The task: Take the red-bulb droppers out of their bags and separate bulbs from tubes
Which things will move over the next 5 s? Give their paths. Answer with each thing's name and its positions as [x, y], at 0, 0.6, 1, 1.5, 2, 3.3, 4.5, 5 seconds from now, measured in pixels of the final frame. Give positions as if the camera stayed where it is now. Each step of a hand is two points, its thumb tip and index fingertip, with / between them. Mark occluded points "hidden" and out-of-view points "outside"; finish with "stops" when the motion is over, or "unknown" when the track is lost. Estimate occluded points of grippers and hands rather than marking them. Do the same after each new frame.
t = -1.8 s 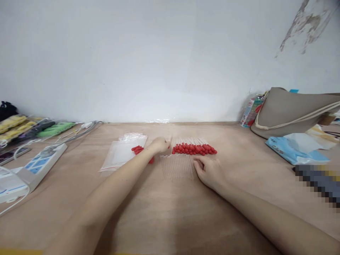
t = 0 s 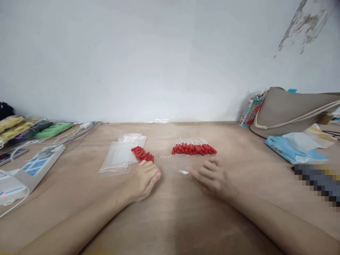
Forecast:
red dropper bulb: [159, 174] [139, 146] [138, 147] [138, 147] [138, 147] [138, 147] hidden hidden
clear dropper tube: [185, 173] [194, 162] [192, 167] hidden hidden hidden hidden hidden
red dropper bulb: [173, 151] [173, 151] [173, 151] [173, 151] [165, 141] hidden [141, 146] hidden
clear dropper tube: hidden hidden [175, 142] [175, 142] [170, 130] [182, 179] [196, 164] [193, 168]
left hand: [160, 174]/[158, 180] [144, 144]/[139, 146] [150, 139]/[146, 141] [175, 149]/[171, 151] [166, 140]/[165, 145] [178, 181]/[174, 180] [145, 145]/[141, 146] [160, 143]/[158, 143]
right hand: [194, 176]/[186, 171] [200, 163]/[194, 159] [197, 166]/[192, 164] [198, 162]/[193, 159] [196, 160]/[195, 155] [184, 179]/[183, 179] [199, 162]/[195, 162] [197, 165]/[193, 161]

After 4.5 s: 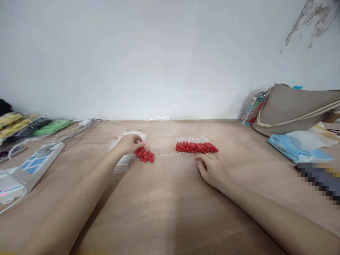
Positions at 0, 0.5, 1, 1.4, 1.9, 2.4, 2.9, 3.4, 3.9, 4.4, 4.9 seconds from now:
red dropper bulb: hidden [177, 148] [178, 148] [170, 145] [172, 169] [176, 176] [175, 180] [163, 168] [139, 144] hidden hidden
clear dropper tube: hidden hidden [178, 140] [180, 137] [185, 170] [182, 176] [182, 180] [193, 161] [201, 162] [198, 166] hidden
left hand: [145, 143]/[142, 144] [160, 142]/[158, 142] [180, 142]/[176, 149] [170, 145]/[165, 149] [171, 172]/[166, 173] [178, 178]/[176, 176] [176, 181]/[171, 182] [164, 168]/[162, 173] [145, 145]/[142, 150] [151, 138]/[147, 139] [185, 148]/[177, 148]
right hand: [200, 161]/[196, 160] [198, 164]/[194, 160] [199, 162]/[195, 157] [202, 155]/[202, 148] [191, 170]/[189, 166] [186, 177]/[186, 177] [188, 183]/[186, 180] [200, 167]/[196, 163] [205, 163]/[201, 159] [202, 166]/[198, 163] [201, 163]/[197, 160]

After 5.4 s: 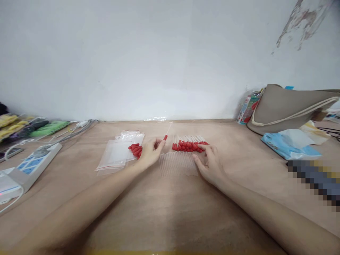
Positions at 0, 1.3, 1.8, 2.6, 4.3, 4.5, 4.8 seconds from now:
red dropper bulb: [165, 139] [169, 177] [169, 180] [135, 143] hidden hidden hidden
clear dropper tube: [169, 128] [176, 178] [177, 181] [198, 161] hidden hidden hidden
red dropper bulb: hidden hidden hidden [174, 147] [172, 147] [171, 146] [167, 141]
clear dropper tube: hidden hidden hidden hidden [174, 140] [173, 138] [172, 133]
left hand: [164, 141]/[164, 145] [171, 177]/[167, 181] [169, 180]/[164, 185] [142, 143]/[138, 145] [173, 146]/[171, 148] [173, 146]/[170, 147] [171, 139]/[168, 143]
right hand: [196, 156]/[198, 146] [181, 179]/[179, 175] [191, 180]/[181, 182] [203, 157]/[200, 160] [197, 159]/[194, 159] stops

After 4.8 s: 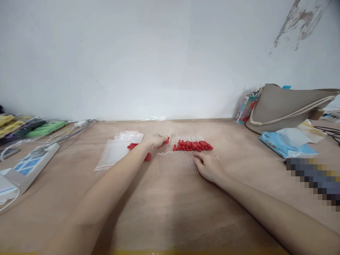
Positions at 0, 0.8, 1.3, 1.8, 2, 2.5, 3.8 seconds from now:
red dropper bulb: [166, 141] [164, 165] [172, 171] [173, 176] [172, 178] [148, 150] [132, 141]
clear dropper tube: [172, 132] [182, 164] [180, 171] [179, 176] [178, 178] [197, 153] [196, 162]
left hand: [170, 139]/[168, 143] [165, 167]/[167, 165] [173, 173]/[175, 170] [174, 177]/[169, 184] [174, 177]/[167, 186] [148, 151]/[146, 161] [133, 140]/[130, 142]
right hand: [197, 158]/[192, 156] [205, 148]/[202, 149] [182, 173]/[179, 170] [183, 177]/[183, 175] [184, 178]/[182, 176] [202, 153]/[203, 158] [197, 159]/[200, 165]

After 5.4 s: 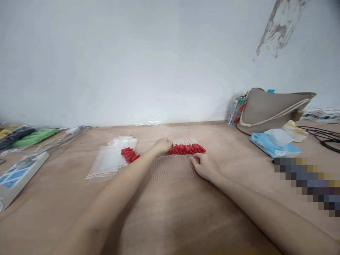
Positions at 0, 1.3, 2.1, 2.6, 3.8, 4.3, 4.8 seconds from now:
red dropper bulb: hidden [166, 184] [130, 147] [128, 152] hidden hidden hidden
clear dropper tube: hidden [171, 183] [191, 157] [192, 164] hidden hidden hidden
red dropper bulb: hidden [169, 152] [169, 152] [169, 152] hidden [161, 142] [161, 169]
clear dropper tube: hidden hidden hidden [170, 144] hidden [168, 132] [175, 169]
right hand: [192, 157]/[191, 161] [175, 183]/[178, 186] [197, 159]/[198, 164] [197, 165]/[192, 162] [194, 157]/[193, 164] [193, 158]/[191, 162] [195, 154]/[189, 152]

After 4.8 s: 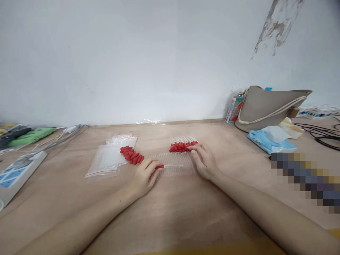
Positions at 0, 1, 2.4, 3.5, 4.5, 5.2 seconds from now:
red dropper bulb: [160, 166] [166, 181] [126, 144] hidden hidden hidden
clear dropper tube: [174, 166] [171, 180] [193, 160] hidden hidden hidden
red dropper bulb: hidden hidden [172, 147] [171, 146] [158, 171] [165, 185]
clear dropper tube: hidden hidden hidden [172, 140] [174, 169] [170, 185]
left hand: [159, 168]/[163, 166] [167, 180]/[161, 188] [127, 143]/[124, 145] [176, 150]/[171, 149] [153, 174]/[156, 171] [165, 185]/[162, 190]
right hand: [194, 152]/[188, 149] [178, 181]/[176, 179] [194, 159]/[193, 162] [191, 152]/[193, 162] [179, 172]/[176, 162] [174, 183]/[174, 182]

